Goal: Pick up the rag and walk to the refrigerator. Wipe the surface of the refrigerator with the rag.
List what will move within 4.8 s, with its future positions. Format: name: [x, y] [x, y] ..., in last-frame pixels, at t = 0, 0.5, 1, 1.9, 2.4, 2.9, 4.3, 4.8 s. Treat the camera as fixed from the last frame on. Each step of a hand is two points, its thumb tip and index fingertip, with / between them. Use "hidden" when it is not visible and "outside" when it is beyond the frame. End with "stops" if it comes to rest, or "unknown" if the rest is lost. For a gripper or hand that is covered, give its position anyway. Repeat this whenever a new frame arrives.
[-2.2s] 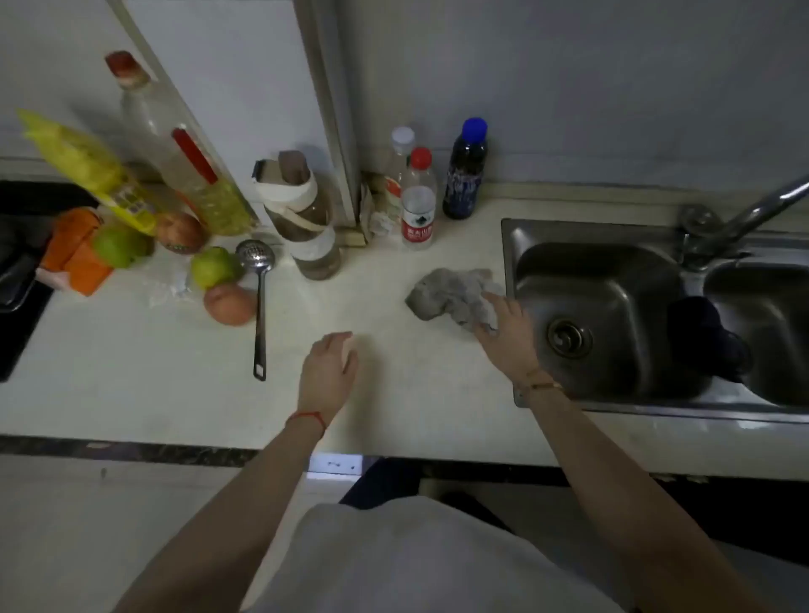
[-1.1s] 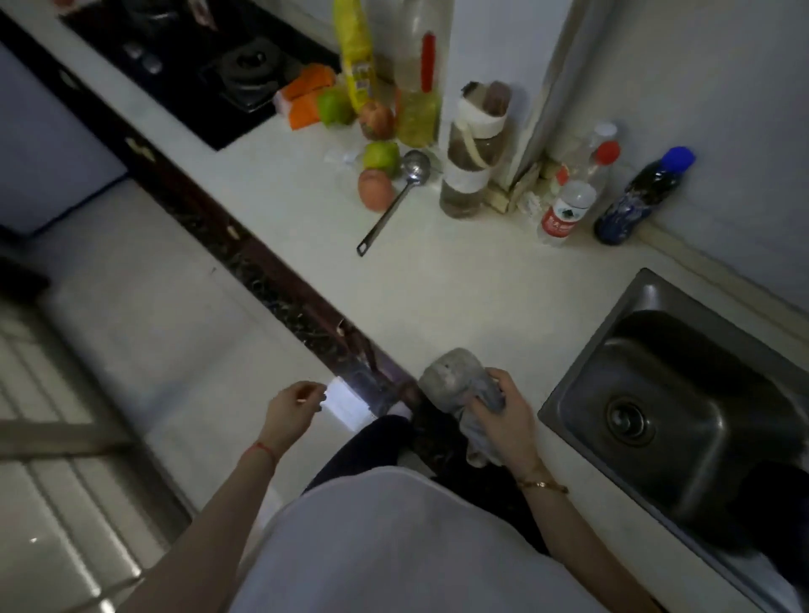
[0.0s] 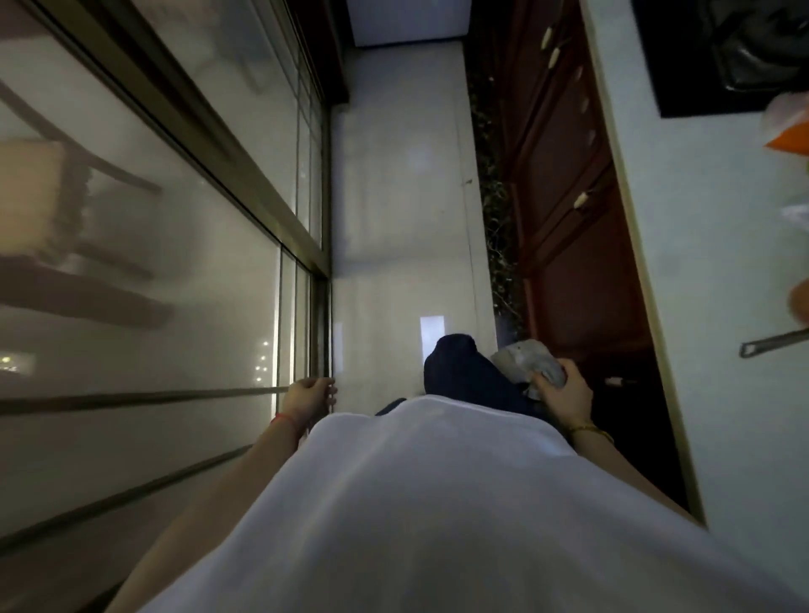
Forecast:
gray cleaning rag: [527, 364] [521, 173] [483, 45] outside outside outside outside outside
left hand: [327, 387]/[337, 392] [336, 196]/[339, 208] [329, 61]/[335, 59] outside outside outside outside outside
right hand: [533, 377]/[546, 371] [525, 174]/[537, 172] [488, 43]/[499, 50] outside outside outside outside outside

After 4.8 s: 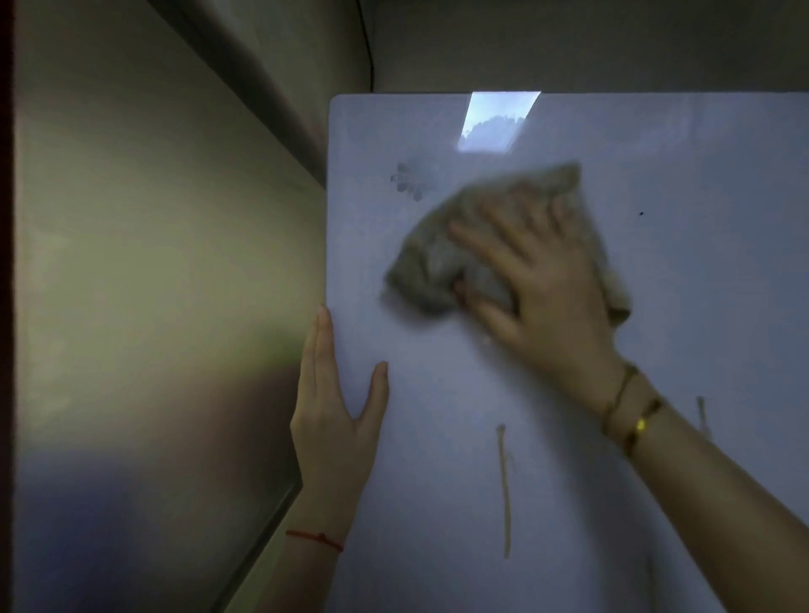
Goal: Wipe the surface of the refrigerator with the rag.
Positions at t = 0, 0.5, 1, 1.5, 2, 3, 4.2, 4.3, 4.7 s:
gray cleaning rag: [503, 246] [531, 250] [533, 338] [514, 430] [512, 485] [485, 317] [535, 336] [532, 426] [536, 419]
left hand: [376, 362]/[318, 313] [378, 365]/[320, 314] [371, 397]/[310, 356] [371, 400]/[310, 361] [372, 400]/[311, 360] [381, 386]/[322, 337] stops
right hand: [466, 277]/[464, 214] [486, 274]/[496, 217] [489, 356]/[504, 303] [475, 455]/[477, 398] [474, 507]/[466, 450] [449, 349]/[446, 290] [496, 358]/[505, 299] [491, 444]/[491, 386] [500, 440]/[503, 380]

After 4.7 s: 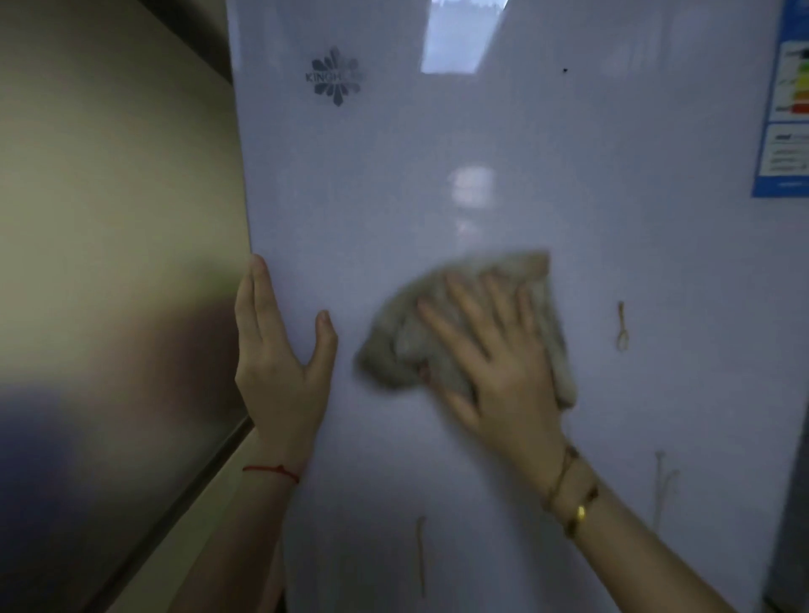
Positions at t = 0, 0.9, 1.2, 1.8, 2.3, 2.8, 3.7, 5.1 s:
gray cleaning rag: [468, 329] [484, 313] [597, 315] [618, 325] [564, 425] [469, 477] [443, 549] [457, 517]
left hand: [313, 309]/[248, 265] [323, 313]/[286, 265] [423, 333]/[411, 285] [419, 333]/[407, 289] [405, 374]/[383, 333] [345, 424]/[328, 384] [330, 440]/[314, 403] [332, 441]/[317, 402]
right hand: [435, 350]/[437, 293] [447, 335]/[452, 280] [553, 321]/[567, 273] [573, 344]/[582, 293] [531, 445]/[527, 401] [440, 500]/[431, 459] [416, 569]/[406, 529] [428, 533]/[426, 490]

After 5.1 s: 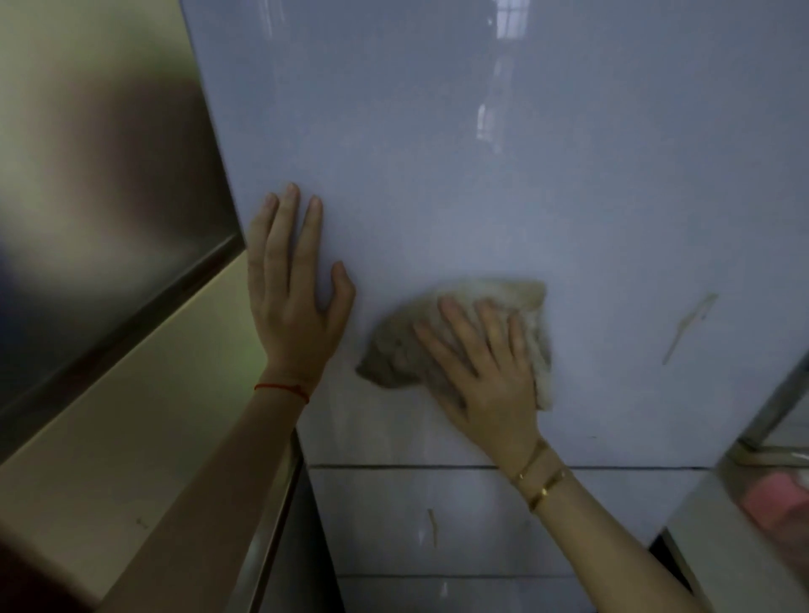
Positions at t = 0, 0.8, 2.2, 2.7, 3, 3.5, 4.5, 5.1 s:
gray cleaning rag: [461, 339] [554, 149] [579, 149] [779, 253] [679, 356] [618, 409] [454, 528] [453, 553]
left hand: [324, 255]/[302, 206] [327, 254]/[306, 205] [328, 253]/[297, 203] [513, 303]/[510, 247] [510, 299]/[518, 249] [491, 338]/[490, 289] [353, 517]/[336, 503] [353, 521]/[326, 511]
right hand: [430, 353]/[430, 311] [490, 160]/[531, 85] [517, 154]/[561, 84] [713, 256]/[773, 202] [633, 369]/[644, 329] [594, 413]/[570, 391] [434, 532]/[433, 516] [430, 555]/[430, 534]

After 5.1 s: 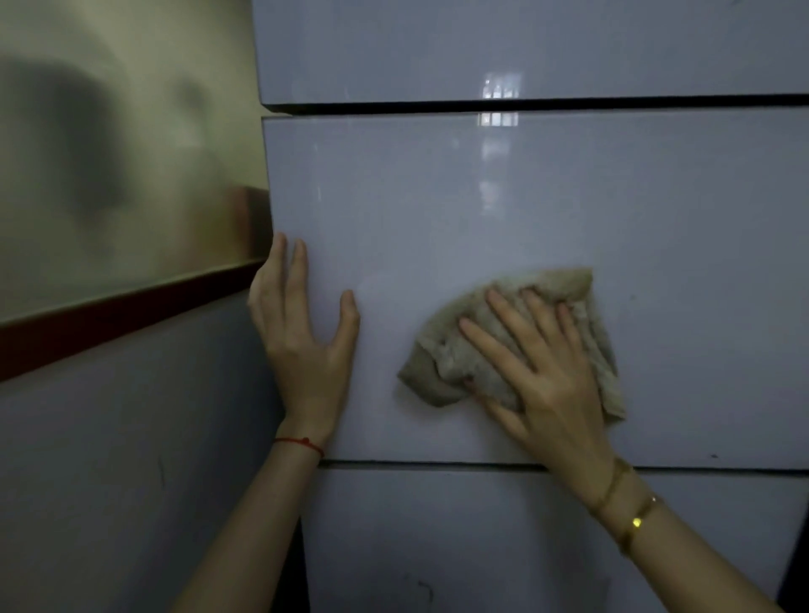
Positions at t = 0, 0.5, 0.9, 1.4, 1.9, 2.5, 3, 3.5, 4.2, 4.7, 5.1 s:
gray cleaning rag: [516, 344] [562, 358] [563, 343] [590, 325] [488, 340] [501, 288] [504, 299] [518, 306] [674, 257] [729, 227] [539, 294]
left hand: [340, 287]/[295, 246] [339, 289]/[295, 249] [338, 292]/[295, 252] [337, 291]/[293, 251] [331, 303]/[287, 257] [329, 305]/[274, 265] stops
right hand: [473, 361]/[471, 311] [513, 368]/[526, 317] [524, 351]/[534, 301] [541, 338]/[553, 284] [448, 362]/[434, 315] [460, 309]/[453, 256] [461, 320]/[455, 267] [477, 329]/[473, 274] [613, 255]/[659, 204] [665, 217]/[715, 164] [494, 312]/[496, 257]

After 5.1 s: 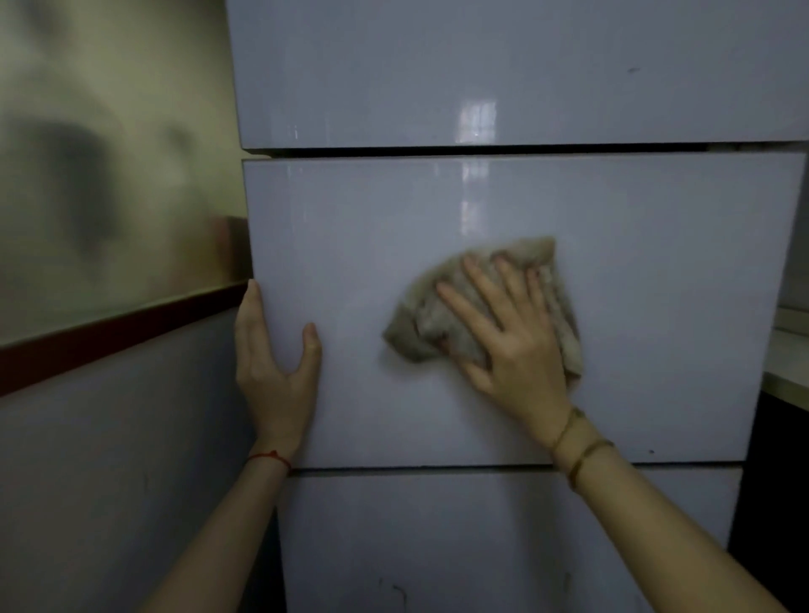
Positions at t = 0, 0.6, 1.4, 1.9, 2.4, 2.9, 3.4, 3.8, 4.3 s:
gray cleaning rag: [487, 310] [498, 287] [438, 329] [486, 406] [426, 612] outside [431, 612] [459, 565] [506, 580]
left hand: [304, 324]/[249, 290] [304, 327]/[249, 292] [303, 328]/[248, 291] [310, 469]/[255, 433] [315, 579]/[275, 544] [314, 582]/[274, 547] [313, 585]/[269, 556] [339, 587]/[292, 565] [387, 574]/[368, 543]
right hand: [450, 326]/[449, 278] [459, 300]/[462, 249] [407, 347]/[403, 298] [505, 415]/[482, 376] outside/[388, 600] outside/[376, 602] outside/[398, 590] [429, 578]/[433, 539] [473, 592]/[483, 554]

